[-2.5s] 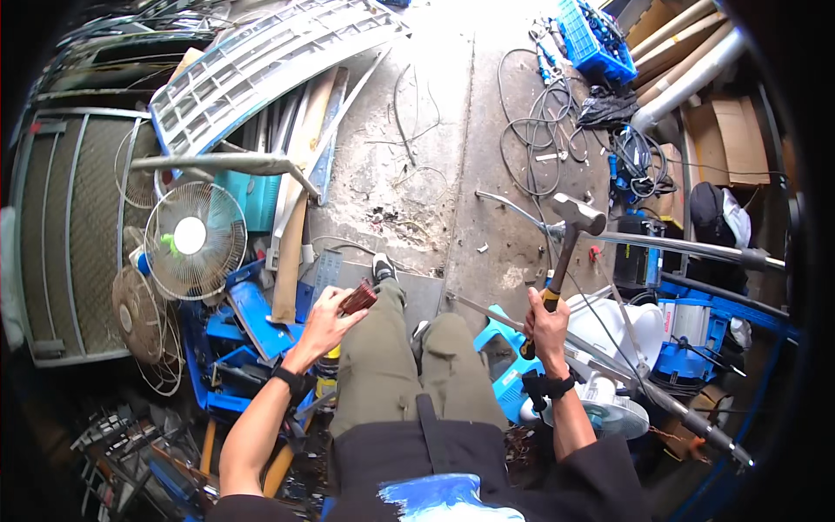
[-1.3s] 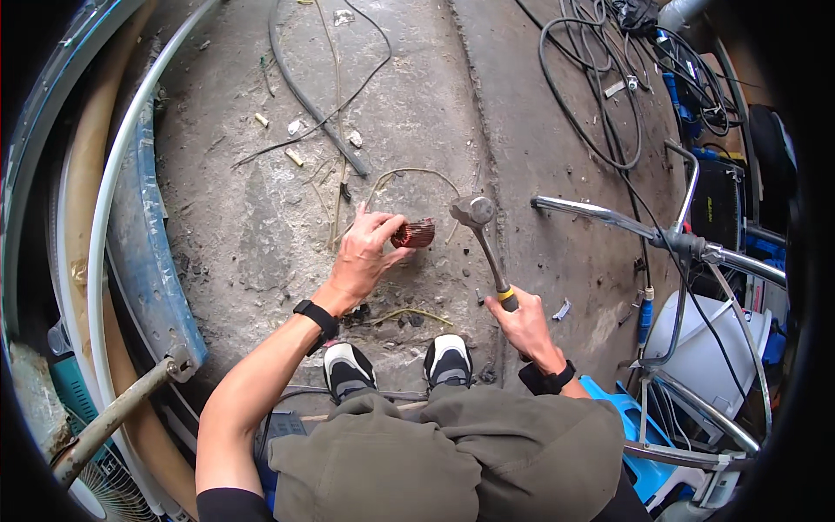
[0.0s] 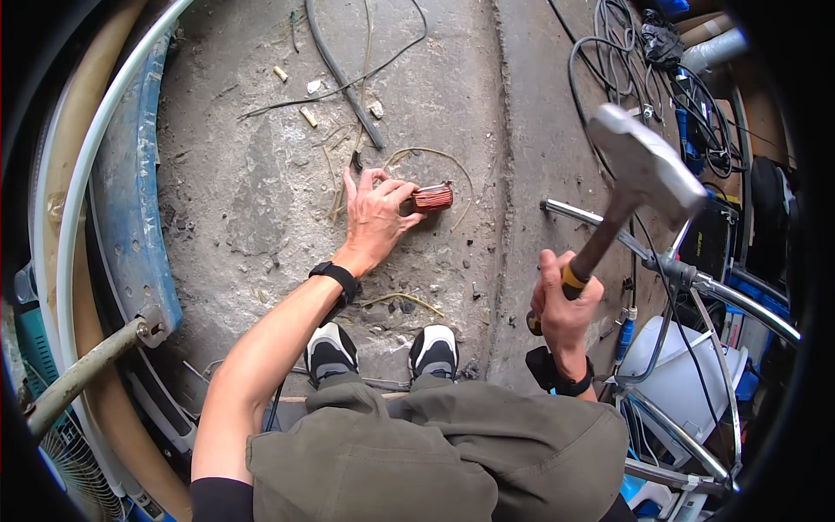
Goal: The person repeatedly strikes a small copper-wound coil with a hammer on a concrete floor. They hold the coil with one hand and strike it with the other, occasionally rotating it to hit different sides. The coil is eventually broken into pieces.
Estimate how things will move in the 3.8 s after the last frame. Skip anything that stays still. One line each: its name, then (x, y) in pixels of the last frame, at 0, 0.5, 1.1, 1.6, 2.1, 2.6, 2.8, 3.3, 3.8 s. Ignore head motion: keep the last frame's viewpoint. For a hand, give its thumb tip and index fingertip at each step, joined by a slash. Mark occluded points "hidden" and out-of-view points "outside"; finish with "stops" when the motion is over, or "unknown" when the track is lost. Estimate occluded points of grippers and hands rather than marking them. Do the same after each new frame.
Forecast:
hammer with yellow and black grip: (605, 232) (525, 240) (488, 272) (489, 272) (485, 262) (485, 266) (491, 260) (469, 238) (770, 267)
small copper-wound coil: (429, 198) (441, 202) (444, 221) (446, 232) (432, 198) (431, 218) (439, 194) stops
left hand: (418, 218)/(416, 186) (423, 222)/(427, 193) (432, 242)/(429, 209) (426, 247)/(438, 213) (413, 220)/(420, 192) (419, 240)/(428, 204) (427, 215)/(435, 181) (374, 224)/(380, 203) (304, 245)/(299, 225)
right hand: (543, 256)/(543, 288) (499, 276)/(507, 298) (475, 307)/(482, 321) (471, 310)/(480, 326) (470, 303)/(481, 319) (468, 307)/(480, 323) (474, 299)/(484, 315) (461, 272)/(472, 286) (712, 220)/(695, 255)

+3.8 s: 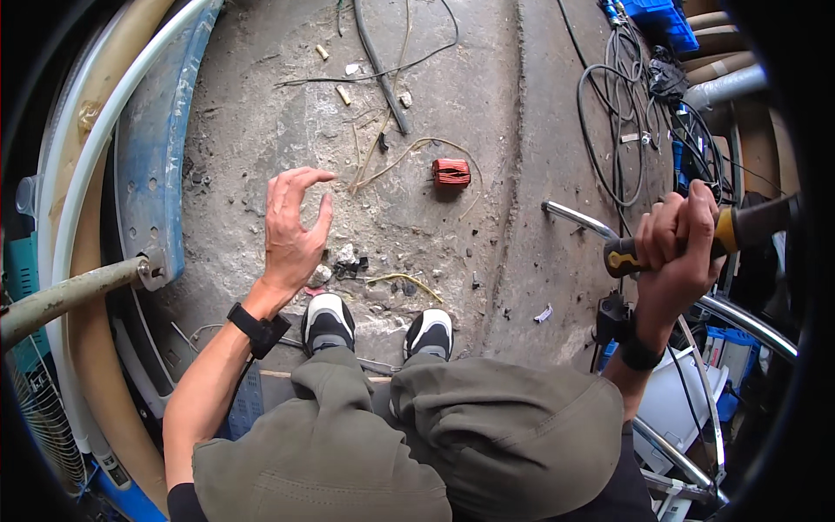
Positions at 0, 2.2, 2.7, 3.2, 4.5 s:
hammer with yellow and black grip: (750, 226) (472, 238) (492, 225) (497, 233) (516, 270)
small copper-wound coil: (451, 174) (442, 187) (456, 190) (456, 190) (469, 213)
left hand: (326, 199)/(326, 177) (421, 209)/(416, 198) (399, 211)/(396, 194) (326, 203)/(315, 184) (452, 226)/(461, 195)
right hand: (698, 191)/(685, 220) (465, 278)/(472, 291) (481, 264)/(488, 279) (484, 265)/(488, 282) (492, 301)/(499, 314)

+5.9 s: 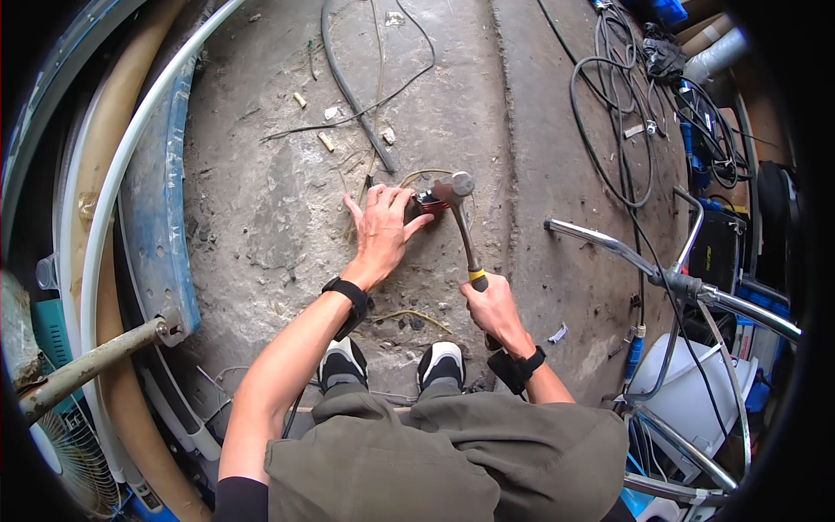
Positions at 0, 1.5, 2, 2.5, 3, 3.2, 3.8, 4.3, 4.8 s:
hammer with yellow and black grip: (467, 244) (526, 288) (455, 247) (457, 247) (546, 202) (638, 259) (509, 263) (497, 282) (466, 250)
small copper-wound coil: (428, 204) (431, 218) (416, 210) (413, 211) (416, 204) (417, 216) (417, 216) (429, 223) (425, 210)
left hand: (427, 219)/(410, 192) (428, 232)/(420, 201) (406, 228)/(405, 194) (413, 225)/(399, 198) (417, 222)/(394, 195) (395, 222)/(367, 197) (391, 259)/(403, 219) (409, 228)/(421, 203) (423, 217)/(405, 204)
right hand: (464, 282)/(476, 296) (499, 322)/(502, 339) (453, 292)/(464, 302) (458, 288)/(470, 295) (509, 254)/(521, 281) (520, 271)/(524, 294) (489, 301)/(496, 320) (478, 319)/(487, 332) (465, 293)/(475, 306)

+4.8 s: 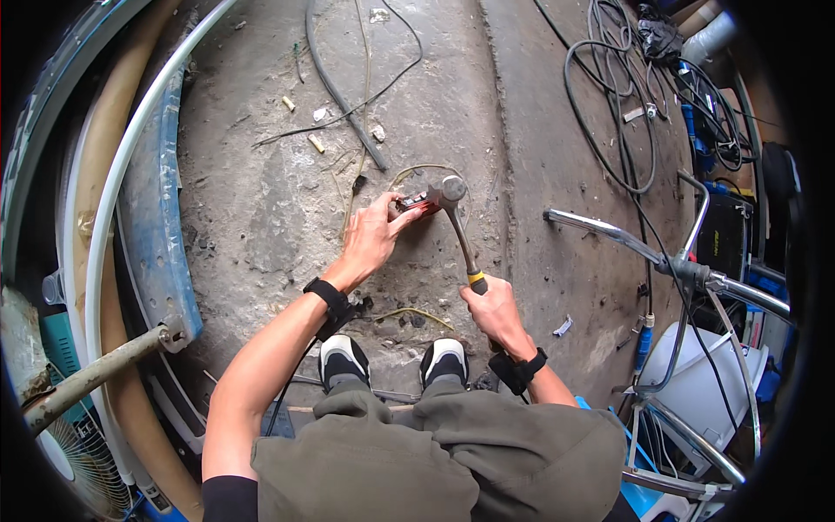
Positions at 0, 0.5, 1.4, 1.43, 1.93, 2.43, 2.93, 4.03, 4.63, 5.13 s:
hammer with yellow and black grip: (463, 244) (459, 233) (460, 219) (450, 201) (496, 240) (454, 235) (535, 164) (487, 266) (472, 260) (480, 263)
small copper-wound coil: (415, 206) (408, 189) (405, 217) (405, 217) (393, 182) (402, 197) (401, 199) (371, 247) (410, 219) (418, 205)
left hand: (416, 212)/(399, 200) (400, 188)/(386, 180) (308, 237)/(298, 229) (313, 238)/(303, 229) (403, 209)/(387, 179) (401, 219)/(395, 200) (402, 216)/(391, 210) (379, 262)/(376, 217) (417, 234)/(398, 209) (420, 219)/(413, 193)
right hand: (464, 288)/(475, 300) (461, 276)/(475, 289) (458, 242)/(471, 257) (458, 245)/(471, 261) (489, 284)/(501, 296) (462, 278)/(477, 288) (497, 232)/(514, 256) (478, 305)/(488, 319) stops

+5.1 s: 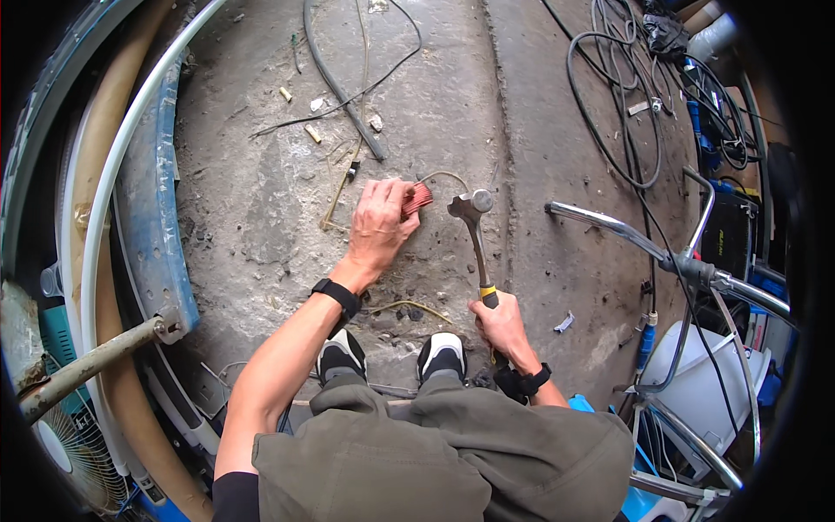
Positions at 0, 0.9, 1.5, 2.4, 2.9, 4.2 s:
hammer with yellow and black grip: (479, 258) (466, 234) (476, 225) (495, 230) (477, 249) (481, 272)
small copper-wound coil: (415, 198) (408, 198) (433, 212) (432, 213) (444, 247) (418, 228)
left hand: (417, 213)/(410, 187) (395, 216)/(389, 207) (398, 213)/(394, 205) (428, 233)/(418, 207) (362, 256)/(364, 242) (414, 246)/(414, 206)
right hand: (471, 303)/(483, 316) (469, 282)/(483, 291) (472, 267)/(483, 283) (485, 276)/(498, 289) (474, 294)/(483, 305) (471, 314)/(480, 327)

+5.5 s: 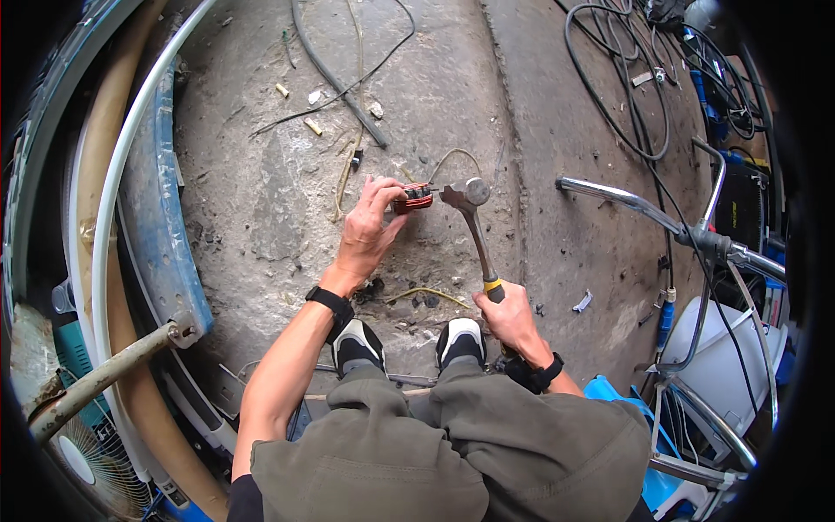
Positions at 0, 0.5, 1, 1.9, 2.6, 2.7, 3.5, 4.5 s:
hammer with yellow and black grip: (479, 248) (458, 233) (540, 189) (578, 166) (556, 194) (550, 196) (481, 210) (490, 236)
small copper-wound coil: (412, 198) (404, 192) (406, 193) (421, 189) (442, 184) (441, 182) (437, 181) (438, 200)
left hand: (408, 217)/(403, 193) (402, 202)/(384, 182) (400, 206)/(387, 177) (414, 202)/(400, 173) (420, 193)/(423, 173) (420, 192)/(424, 171) (416, 195)/(414, 181) (422, 199)/(420, 196)
right hand: (476, 295)/(489, 303) (464, 273)/(475, 278) (489, 240)/(502, 264) (537, 220)/(548, 249) (531, 246)/(541, 265) (530, 248)/(541, 267) (481, 263)/(496, 274) (494, 276)/(507, 288)

